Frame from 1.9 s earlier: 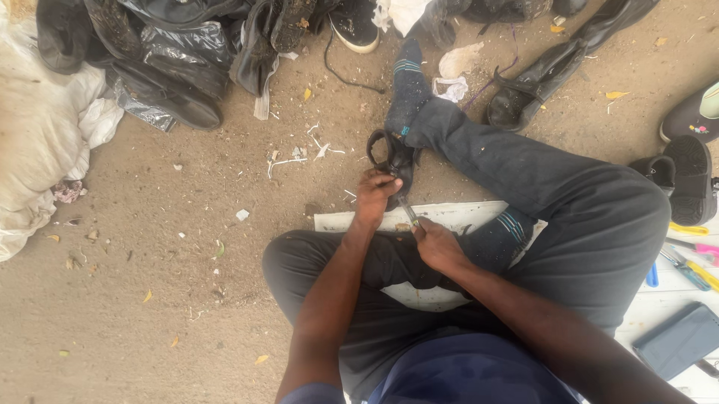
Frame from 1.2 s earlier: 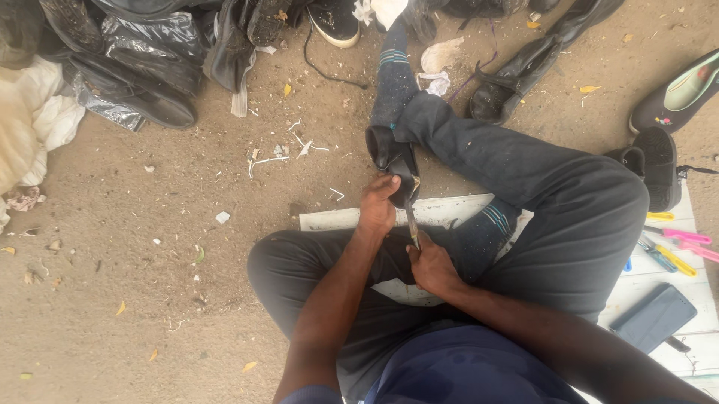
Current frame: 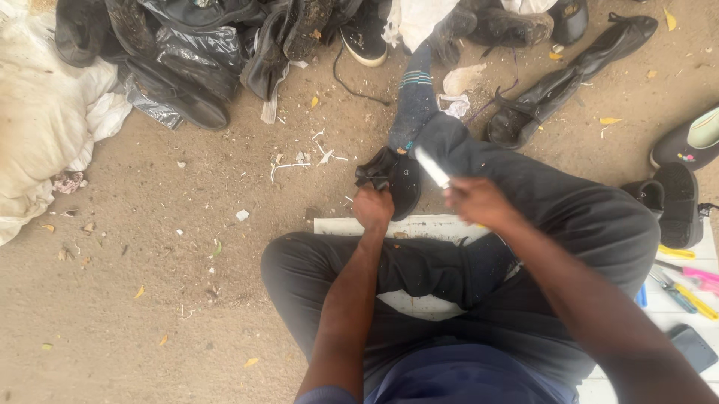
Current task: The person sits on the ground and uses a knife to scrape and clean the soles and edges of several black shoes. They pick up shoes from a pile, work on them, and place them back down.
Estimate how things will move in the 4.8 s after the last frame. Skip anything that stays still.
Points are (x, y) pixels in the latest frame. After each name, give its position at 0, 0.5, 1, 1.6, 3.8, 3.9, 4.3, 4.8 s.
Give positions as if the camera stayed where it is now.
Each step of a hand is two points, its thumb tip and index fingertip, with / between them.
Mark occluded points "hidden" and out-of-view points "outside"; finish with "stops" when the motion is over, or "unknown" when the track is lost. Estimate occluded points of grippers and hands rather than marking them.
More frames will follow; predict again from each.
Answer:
knife with yellow and white handle: (439, 176) (403, 192) (395, 201) (422, 239) (488, 148) (534, 120) (539, 92) (395, 163)
black shoe sole: (406, 186) (406, 175) (404, 177) (395, 183) (377, 187) (309, 173) hidden hidden
black strapped shoe upper: (376, 172) (374, 170) (365, 175) (295, 203) hidden hidden hidden hidden
black leather shoe with strap: (528, 109) (528, 109) (528, 109) (528, 109) (528, 109) (528, 109) (522, 102) (395, 172)
left hand: (386, 182)/(377, 187) (383, 186)/(378, 191) (370, 189)/(366, 195) (317, 212)/(310, 210) (352, 195)/(355, 200) (262, 182)/(276, 179) (301, 134)/(302, 121) (329, 192)/(324, 186)
right hand: (458, 189)/(455, 186) (406, 200)/(406, 192) (402, 211)/(397, 209) (436, 243)/(428, 233) (477, 170)/(481, 158) (510, 147)/(516, 140) (510, 117)/(534, 115) (422, 185)/(424, 174)

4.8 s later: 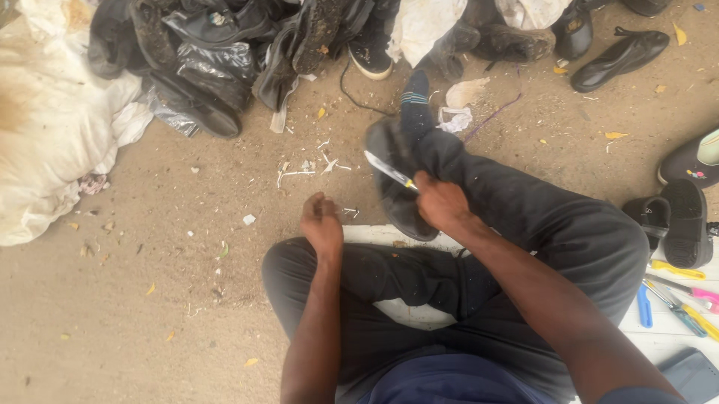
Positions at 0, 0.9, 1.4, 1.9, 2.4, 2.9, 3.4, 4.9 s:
knife with yellow and white handle: (398, 175) (419, 212) (426, 217) (408, 205) (408, 217) (394, 214) (379, 219) (406, 222)
black leather shoe with strap: (398, 184) (379, 182) (379, 189) (377, 185) (377, 184) (380, 185) (379, 182) (396, 178)
left hand: (331, 202)/(328, 196) (384, 203)/(375, 192) (388, 206)/(379, 170) (390, 201)/(388, 194) (387, 195)/(384, 193) (386, 194)/(383, 190) (377, 184)/(375, 181) (400, 190)/(392, 191)
right hand: (425, 198)/(427, 187) (423, 227)/(429, 220) (432, 233)/(435, 224) (413, 223)/(417, 209) (410, 228)/(415, 218) (394, 219)/(391, 221) (375, 234)/(375, 233) (409, 234)/(406, 234)

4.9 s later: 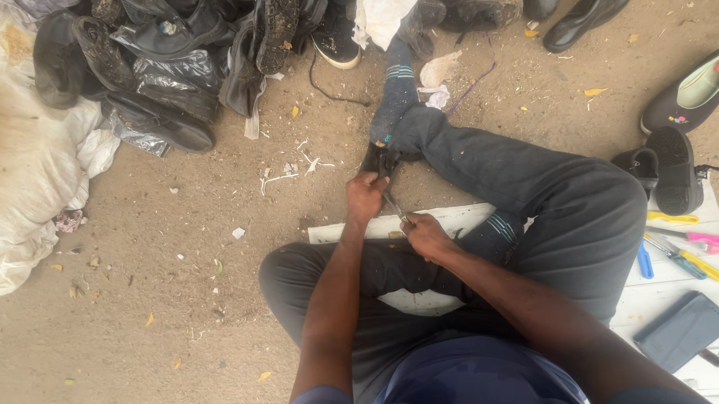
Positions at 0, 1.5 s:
left hand: (386, 177)/(378, 180) (373, 168)/(375, 165)
right hand: (401, 221)/(398, 221) (384, 227)/(387, 225)

